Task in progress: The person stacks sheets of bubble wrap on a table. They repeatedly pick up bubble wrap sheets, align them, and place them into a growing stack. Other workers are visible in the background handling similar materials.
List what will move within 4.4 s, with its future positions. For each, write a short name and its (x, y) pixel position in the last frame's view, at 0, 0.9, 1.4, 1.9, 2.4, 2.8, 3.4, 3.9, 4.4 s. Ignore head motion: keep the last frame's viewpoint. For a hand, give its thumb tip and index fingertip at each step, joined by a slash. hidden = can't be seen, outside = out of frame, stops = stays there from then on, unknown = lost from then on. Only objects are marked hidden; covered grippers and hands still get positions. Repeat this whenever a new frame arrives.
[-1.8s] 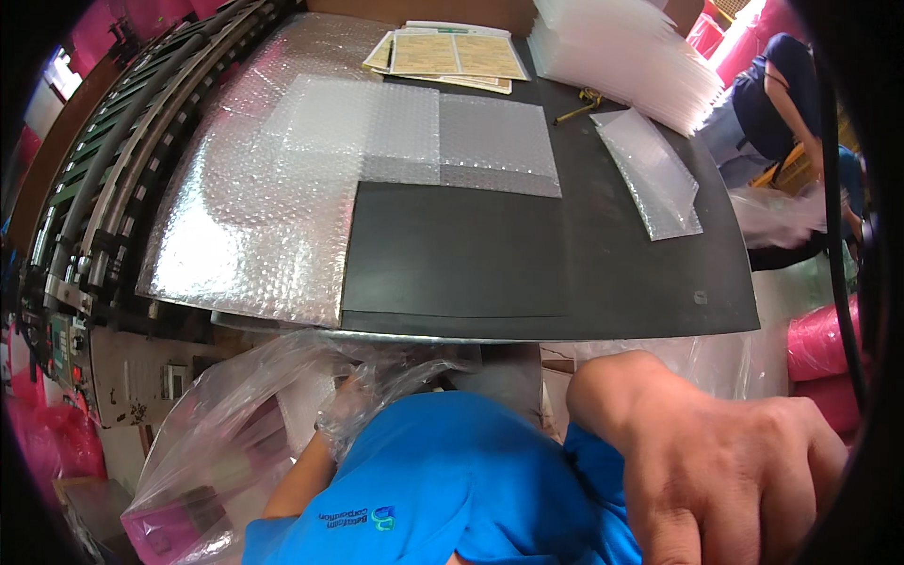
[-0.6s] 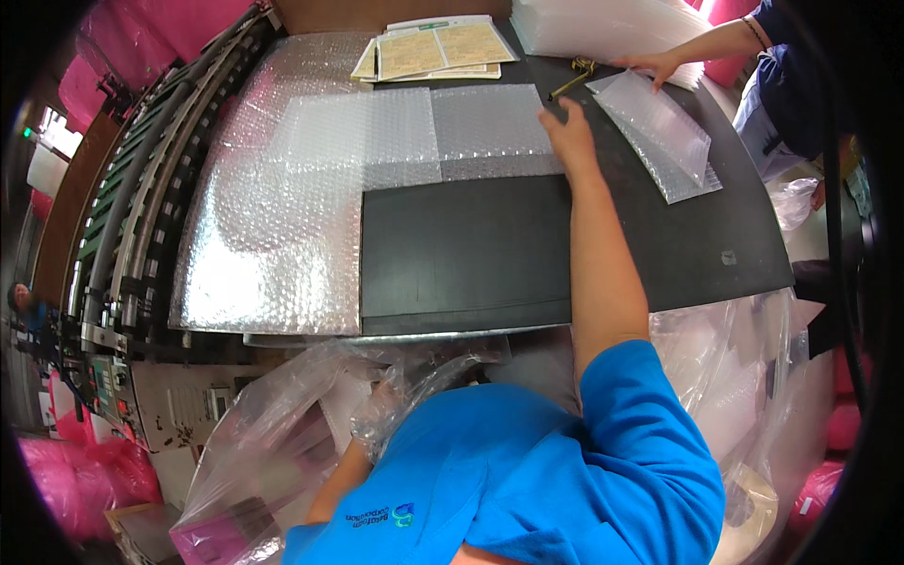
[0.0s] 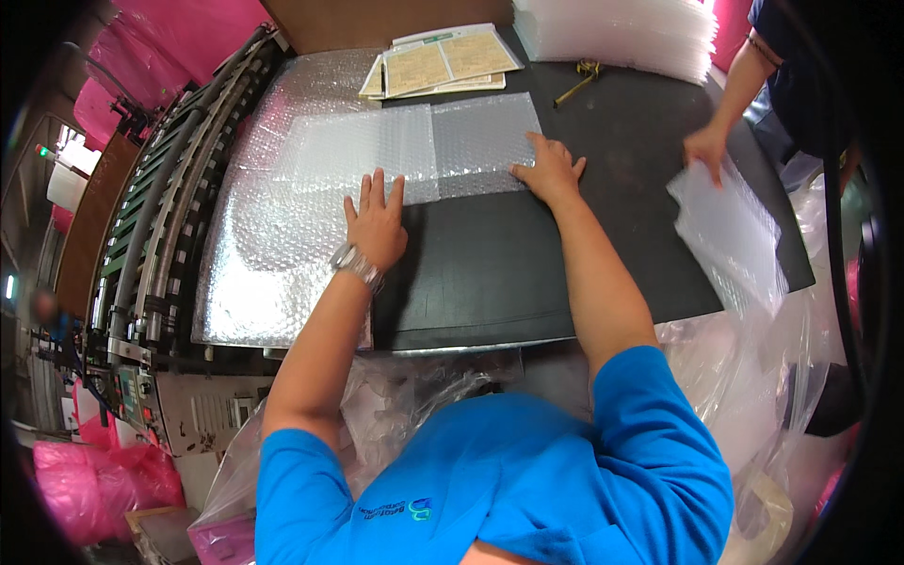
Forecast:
stack of bubble wrap sheets: (421, 148) (416, 153) (415, 159) (419, 155) (420, 154) (422, 156) (423, 155) (551, 91) (453, 198)
single bubble wrap sheet: hidden (335, 441) hidden hidden hidden (351, 416) (351, 416) hidden hidden
left hand: (393, 222)/(395, 183) (346, 467)/(345, 469) (393, 421)/(391, 415) (421, 416)/(428, 399) (426, 403)/(437, 380) (355, 289)/(357, 266) (337, 206)/(330, 198) (320, 176)/(285, 165) (380, 194)/(366, 182)
right hand: (513, 170)/(531, 137) (520, 172)/(530, 139) (524, 169)/(533, 137) (538, 151)/(548, 122) (539, 149)/(548, 126) (536, 144)/(547, 131) (534, 146)/(540, 132) (588, 136)/(597, 121) (499, 169)/(518, 134)

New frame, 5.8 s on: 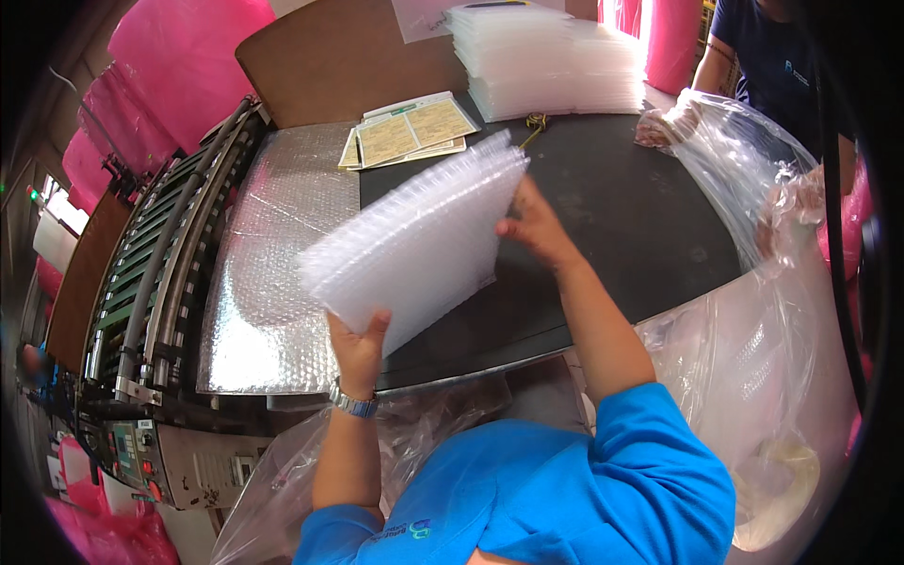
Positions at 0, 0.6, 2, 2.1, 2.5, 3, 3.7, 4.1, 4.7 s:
stack of bubble wrap sheets: (417, 247) (428, 255) (367, 231) (360, 234) (334, 247) (335, 248) (374, 265) (395, 264) (408, 266)
left hand: (386, 310)/(362, 288) (399, 322)/(384, 306) (363, 311)/(318, 294) (363, 311)/(320, 292) (311, 307)/(339, 286) (312, 304)/(340, 282) (370, 326)/(346, 309) (387, 347)/(361, 326) (381, 350)/(356, 325)
right hand: (491, 223)/(500, 168) (472, 251)/(469, 221) (461, 266)/(465, 226) (462, 263)/(466, 226) (490, 234)/(471, 222) (486, 236)/(470, 223) (508, 217)/(504, 202) (486, 238)/(478, 196) (463, 276)/(460, 257)

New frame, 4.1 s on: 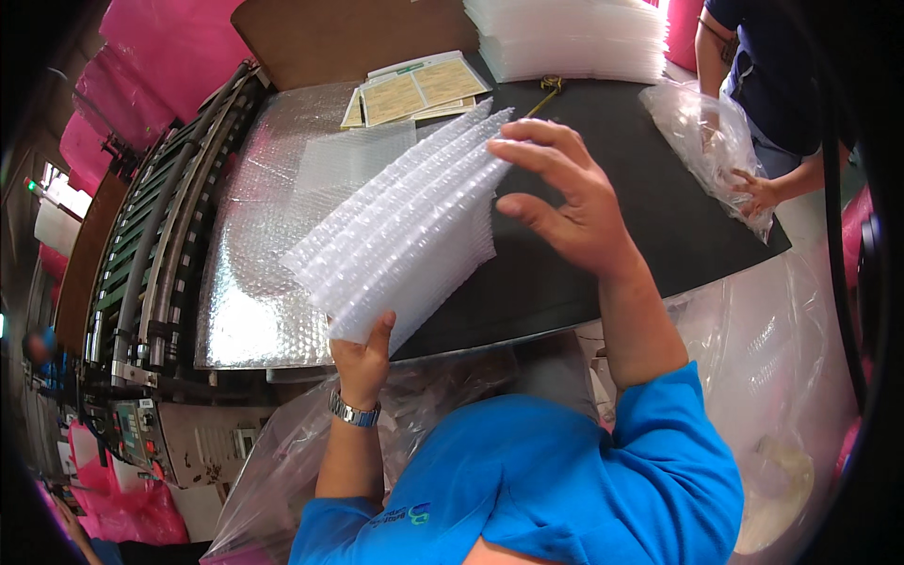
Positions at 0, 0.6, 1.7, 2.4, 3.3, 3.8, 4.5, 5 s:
stack of bubble wrap sheets: (403, 226) (417, 229) (421, 246) (505, 257) (826, 205) (791, 360) hidden hidden
left hand: (392, 316)/(365, 293) (386, 318)/(360, 292) (374, 316)/(344, 292) (468, 345)/(448, 300) (468, 486)/(493, 483) (508, 464)/(521, 449) (506, 472)/(527, 458) (460, 438)/(460, 418)
right hand: (505, 203)/(498, 154) (477, 245)/(476, 223) (512, 265)/(529, 246) (581, 292)/(579, 248) (803, 273)/(793, 238) (771, 395)/(766, 397) (795, 368)/(807, 368) (503, 133)/(513, 137)

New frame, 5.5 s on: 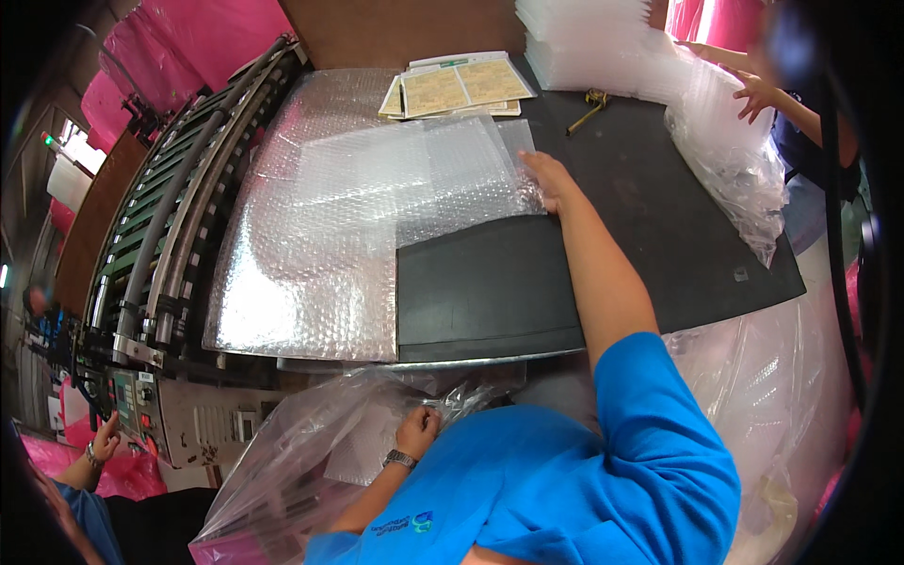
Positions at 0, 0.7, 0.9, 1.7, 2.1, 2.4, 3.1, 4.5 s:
stack of bubble wrap sheets: (421, 181) (402, 189) (383, 197) (369, 216) (369, 215) (371, 215) (362, 213) (446, 161)
left hand: (437, 416)/(433, 417) (433, 401)/(430, 401) (436, 396)/(433, 396) (441, 390)/(438, 389) (440, 389)/(438, 388) (440, 389)/(438, 388) (440, 389)/(437, 388) (429, 397)/(422, 398)
right hand: (519, 152)/(520, 154) (525, 170)/(532, 153) (533, 168)/(538, 151) (538, 160)/(549, 144) (539, 159)/(548, 144) (539, 160)/(548, 144) (539, 161)/(547, 144) (525, 177)/(528, 156)

